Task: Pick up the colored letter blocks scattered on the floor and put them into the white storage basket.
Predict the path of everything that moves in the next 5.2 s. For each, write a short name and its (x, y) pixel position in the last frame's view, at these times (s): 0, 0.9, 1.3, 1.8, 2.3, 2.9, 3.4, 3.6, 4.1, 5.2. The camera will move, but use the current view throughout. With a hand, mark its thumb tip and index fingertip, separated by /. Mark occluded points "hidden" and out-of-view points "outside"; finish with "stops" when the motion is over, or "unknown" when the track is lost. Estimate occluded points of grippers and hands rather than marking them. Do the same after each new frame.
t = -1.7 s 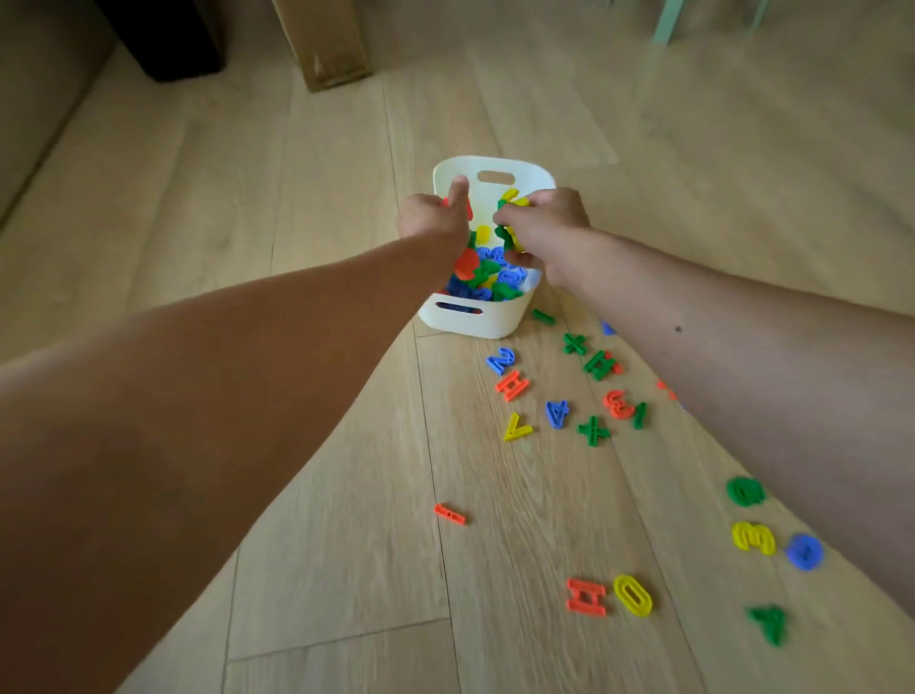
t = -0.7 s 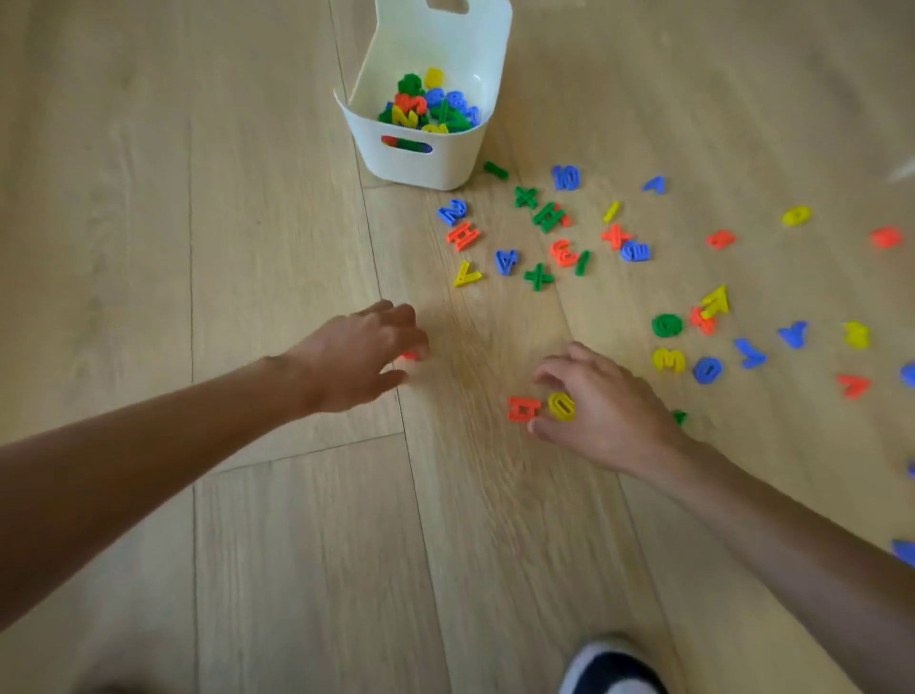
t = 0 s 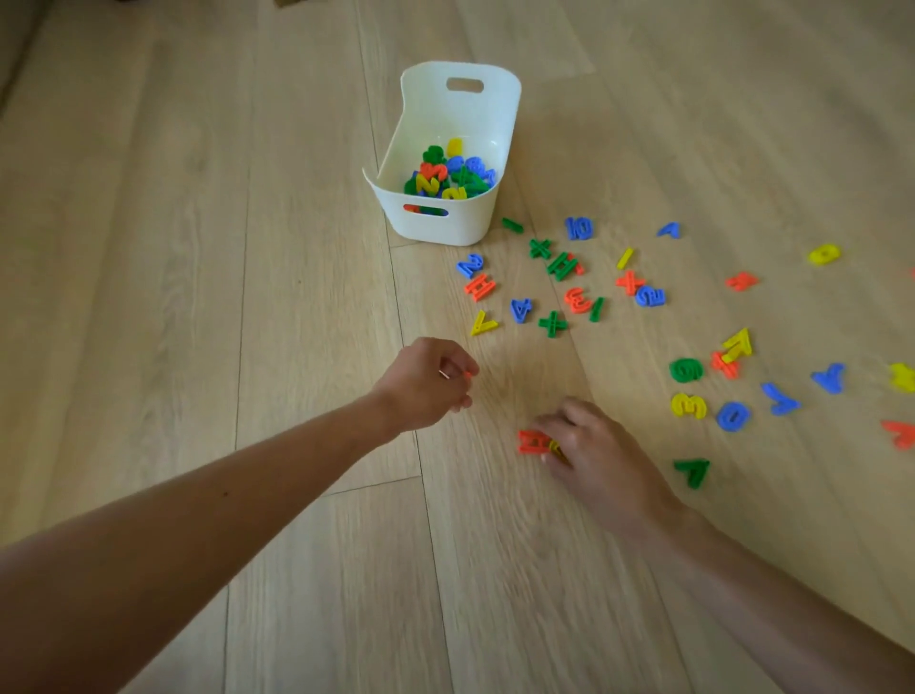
red bar piece: (467, 376) (440, 245) (430, 193) (430, 193) (430, 193) (430, 193) (430, 193) (430, 193) (430, 193) hidden
red H-shaped piece: (533, 442) (467, 133) (451, 190) (451, 190) (451, 190) (451, 190) (451, 190) (451, 190) (451, 190) hidden
yellow number 0: (555, 446) (464, 153) hidden hidden hidden hidden hidden hidden hidden hidden
blue number 2: (470, 265) (470, 265) (470, 265) (479, 267) hidden hidden (465, 291) (473, 299) hidden (461, 156)
red H-shaped piece: (480, 288) (480, 288) (480, 288) (480, 288) (484, 291) (472, 294) (462, 297) (472, 292) (473, 331) (449, 162)
yellow V-shaped piece: (483, 325) (483, 325) (483, 325) (483, 325) (483, 325) (483, 325) (483, 325) (483, 325) (487, 330) (485, 158)
blue number 4: (520, 310) (520, 310) (520, 310) (517, 310) (559, 318) (562, 332) (560, 329) (563, 333) (597, 298) (579, 209)
green plus sign: (552, 323) (552, 323) (552, 323) (552, 323) (552, 323) (549, 322) (549, 326) (552, 329) (583, 296) (563, 197)
red number 3: (576, 301) (576, 301) (576, 301) (576, 301) (576, 301) (576, 301) (570, 291) (573, 292) (574, 302) (556, 204)
left hand: (456, 381)/(471, 380) (408, 120)/(420, 125) (454, 242)/(470, 247) (475, 296)/(497, 271) (477, 296)/(491, 281) (472, 294)/(483, 281) (465, 303)/(469, 297) (478, 309)/(486, 294) (478, 335)/(492, 325) (478, 162)/(475, 157)
right hand: (545, 461)/(529, 433) (464, 128)/(471, 126) (530, 227)/(524, 218) (514, 317)/(521, 304) (559, 330)/(556, 305) (548, 335)/(546, 309) (554, 333)/(552, 320) (555, 338)/(557, 319) (583, 298)/(589, 275) (550, 211)/(549, 192)

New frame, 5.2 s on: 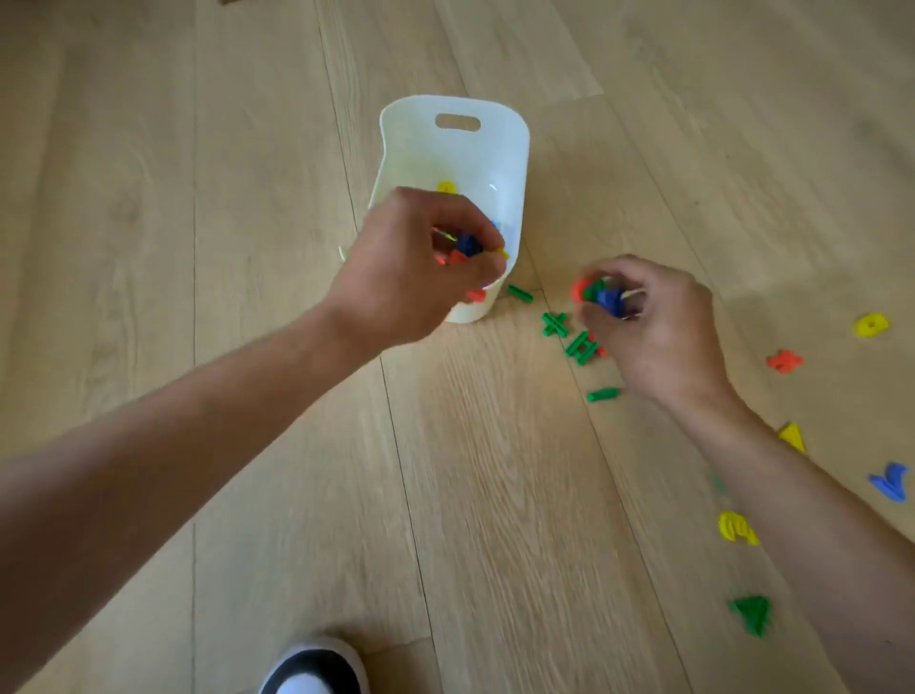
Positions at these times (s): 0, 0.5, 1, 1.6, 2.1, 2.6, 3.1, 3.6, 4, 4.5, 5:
yellow V-shaped piece: (500, 255) (436, 236) hidden hidden hidden hidden hidden hidden hidden hidden hidden
green bar piece: (603, 393) (603, 393) (603, 393) hidden hidden hidden hidden hidden (611, 383) (524, 179) hidden
green bar piece: (520, 293) (520, 293) hidden hidden hidden hidden hidden hidden (501, 370) (441, 198) hidden
green X-shaped piece: (555, 325) (555, 325) (555, 325) (567, 338) (565, 339) (558, 341) (549, 353) (531, 365) (519, 367) (443, 192) hidden
green H-shaped piece: (582, 348) (582, 348) (582, 348) (587, 353) (593, 341) (598, 342) (600, 348) (587, 372) (557, 398) stops
red bar piece: (599, 348) (599, 348) (599, 348) (587, 332) (585, 341) (582, 350) (580, 359) (569, 375) (576, 370) (493, 200) (472, 268)
blue number 10: (598, 299) (598, 299) (598, 299) (594, 303) (587, 322) (591, 327) (584, 348) (575, 364) (593, 361) (525, 179) (454, 209)
left hand: (493, 264)/(489, 259) (396, 205)/(418, 205) (534, 286)/(577, 278) (558, 351)/(566, 301) (567, 355)/(569, 318) (545, 341)/(566, 322) (540, 360)/(561, 337) (522, 373)/(542, 350) (511, 377)/(527, 350) (433, 206)/(448, 178) (409, 152)/(427, 131)
right hand: (579, 308)/(577, 285) (477, 202)/(455, 182) (627, 289)/(616, 260) (588, 374)/(586, 278) (583, 358)/(578, 320) (590, 355)/(584, 327) (595, 359)/(587, 345) (598, 376)/(576, 357) (595, 383)/(587, 371) (503, 201)/(516, 174) (511, 170)/(462, 154)

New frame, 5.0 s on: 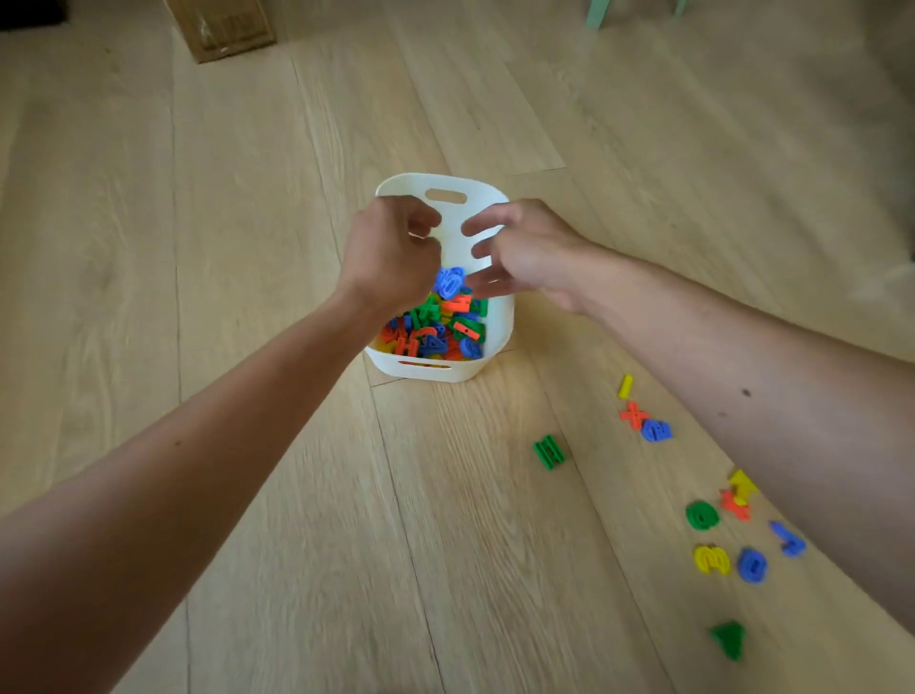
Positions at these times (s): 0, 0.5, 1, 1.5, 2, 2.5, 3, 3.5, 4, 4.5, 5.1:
green H-shaped piece: (549, 452) (583, 432) (618, 411) (636, 395) (674, 353) (660, 363) (726, 517) (731, 524) (714, 513) (702, 488) (688, 458)
yellow bar piece: (625, 385) (625, 385) (625, 385) (638, 403) (677, 355) (664, 367) hidden hidden hidden hidden hidden
red X-shaped piece: (633, 415) (633, 415) (634, 415) (683, 403) (739, 401) (771, 446) (748, 496) (747, 489) (740, 464) (711, 451) (711, 451)
blue curved number piece: (655, 431) (655, 431) (649, 426) (701, 423) (753, 416) (793, 467) (774, 513) (759, 515) (752, 512) (771, 505) (771, 506)
small blue T-shaped piece: (666, 351) (666, 351) (666, 351) (666, 351) hidden hidden hidden (725, 542) hidden hidden (678, 466)
small red number piece: (741, 408) (741, 408) (741, 408) hidden hidden hidden hidden hidden hidden (777, 496) (804, 486)
yellow number 4: (742, 485) (742, 485) (742, 485) (742, 485) (742, 485) (742, 485) (742, 479) (742, 473) (723, 493) (742, 487) (761, 470)
red division sign: (733, 504) (733, 504) (733, 504) (733, 504) (733, 504) (733, 504) (733, 502) (733, 500) (721, 500) (737, 496) (759, 471)
left hand: (419, 235)/(433, 214) (592, 446)/(596, 424) (619, 413)/(638, 386) (642, 394)/(653, 390) (682, 355)/(682, 349) (667, 365)/(671, 356) (749, 545)/(748, 529) (764, 598)/(734, 515) (732, 564)/(720, 516) (713, 553)/(715, 524) (712, 462)/(692, 472)
right hand: (510, 251)/(465, 235) (678, 416)/(661, 397) (635, 426)/(647, 406) (692, 412)/(694, 402) (740, 400)/(746, 395) (780, 458)/(775, 445) (762, 511)/(760, 490) (730, 521)/(747, 447) (746, 516)/(735, 492) (755, 510)/(743, 490) (767, 489)/(765, 471)

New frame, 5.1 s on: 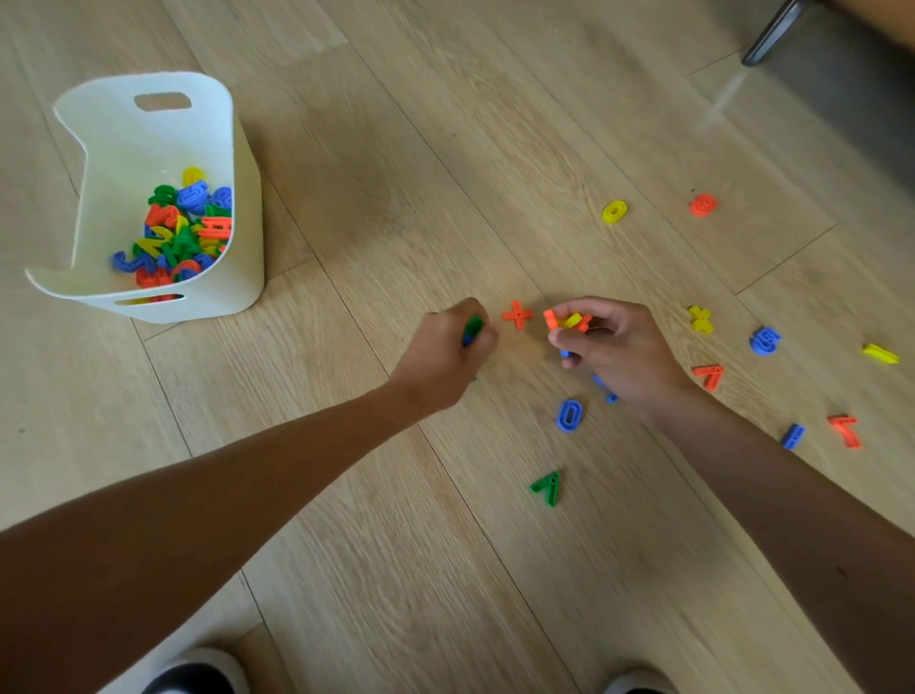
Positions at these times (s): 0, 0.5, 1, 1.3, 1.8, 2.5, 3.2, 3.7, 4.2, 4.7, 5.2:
green H-shaped piece: (473, 326) (139, 99) hidden hidden hidden hidden hidden hidden hidden hidden hidden
red X-shaped piece: (518, 315) (518, 315) (518, 315) (518, 315) (518, 315) (524, 318) hidden hidden hidden hidden (590, 357)
blue curved number piece: (566, 352) (310, 180) (185, 170) hidden hidden hidden hidden hidden hidden hidden hidden
small red number piece: (583, 322) (323, 135) hidden hidden hidden hidden hidden hidden hidden hidden hidden
yellow oval number piece: (613, 212) (613, 212) (613, 212) (613, 212) (613, 212) (613, 212) (632, 240) (648, 262) (639, 287) (629, 317) (618, 352)
red round number piece: (702, 205) (702, 205) (702, 205) (702, 205) (702, 205) (702, 205) (702, 207) (720, 278) (701, 315) (701, 314) (692, 378)
yellow number 3: hidden (213, 130) (216, 201) (217, 233) stops
yellow number 4: (572, 321) (341, 144) (205, 160) (194, 168) stops
red division sign: (552, 321) (273, 130) (146, 171) hidden hidden hidden hidden hidden hidden hidden hidden
yellow division sign: (701, 319) (701, 319) (701, 319) (701, 319) (701, 319) (701, 319) (701, 319) (701, 319) (692, 331) (682, 345) (672, 360)
left hand: (494, 324)/(482, 339) (170, 78)/(200, 121) (51, 137)/(90, 150) (44, 128)/(94, 142) (334, 113)/(342, 108) (531, 332)/(537, 322) (629, 222)/(631, 203) (646, 263)/(652, 255) (645, 350)/(656, 330) (636, 350)/(677, 336) (629, 328)/(654, 333)
right hand: (551, 335)/(546, 318) (277, 162)/(274, 135) (172, 154)/(143, 130) (154, 134)/(101, 94) (441, 138)/(416, 107) (621, 223)/(627, 195) (697, 218)/(692, 213) (707, 288)/(721, 279) (689, 319)/(699, 311) (698, 327)/(694, 313) (679, 361)/(655, 341)

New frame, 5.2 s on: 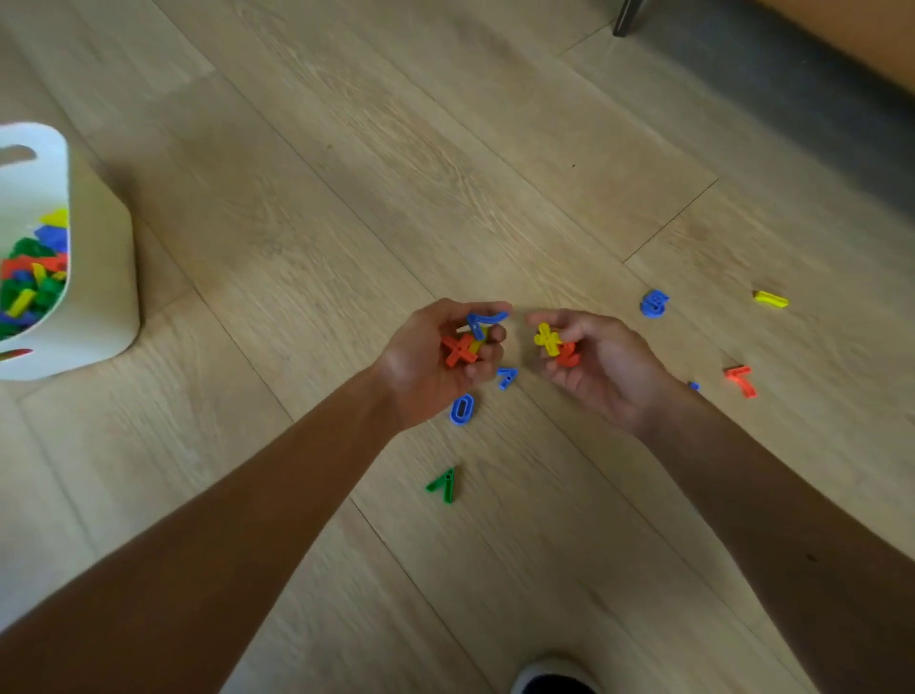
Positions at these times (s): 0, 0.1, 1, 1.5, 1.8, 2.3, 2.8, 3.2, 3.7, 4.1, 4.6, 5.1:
red X-shaped piece: (459, 349) (443, 366) hidden hidden hidden hidden (313, 425) (267, 367) (124, 328) (12, 297) stops
yellow oval number piece: (476, 341) (463, 358) hidden hidden hidden (335, 401) hidden hidden hidden hidden hidden hidden
blue number 0: (462, 409) (462, 409) (462, 409) (458, 400) hidden hidden hidden (351, 335) outside (41, 217) hidden hidden
green V-shaped piece: (443, 484) (443, 484) (444, 455) (400, 392) (392, 384) (354, 381) (314, 402) (256, 338) outside hidden hidden hidden
blue number 7: (506, 376) (506, 376) (491, 378) (451, 391) (444, 404) (417, 451) (407, 463) (301, 356) hidden hidden hidden hidden
blue number 7: (482, 322) (463, 339) hidden hidden hidden hidden (323, 411) (264, 348) hidden hidden hidden hidden
left hand: (487, 314)/(515, 316) (470, 323)/(485, 331) (467, 471)/(450, 433) (426, 390)/(401, 384) (417, 379)/(395, 378) (337, 355)/(354, 386) (314, 386)/(331, 395) (260, 309)/(264, 330) outside outside outside/(15, 179) (500, 304)/(503, 313)
right hand: (553, 339)/(527, 323) (548, 337)/(526, 340) (483, 386)/(497, 376) (440, 405)/(450, 371) (461, 425)/(468, 401) (430, 380)/(439, 400) (421, 461)/(427, 445) (308, 331)/(312, 355) outside outside/(1, 182) (101, 129)/(75, 127) (598, 273)/(585, 252)

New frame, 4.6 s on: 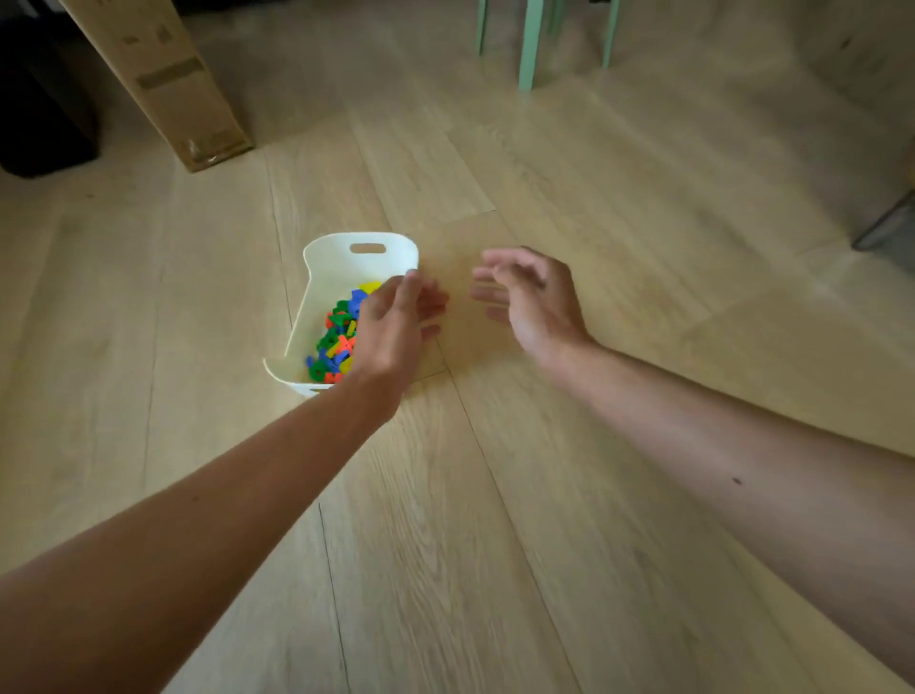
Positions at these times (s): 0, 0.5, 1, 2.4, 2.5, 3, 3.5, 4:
red V-shaped piece: (840, 559) (840, 559) (840, 559) hidden hidden hidden hidden outside
blue number 5: (908, 531) (908, 531) (908, 531) (908, 531) (908, 531) outside outside outside
left hand: (412, 276)/(440, 292) (814, 504)/(802, 509) outside outside outside outside (912, 536)/outside outside
right hand: (502, 273)/(481, 266) (912, 504)/(896, 478) outside outside outside outside outside outside

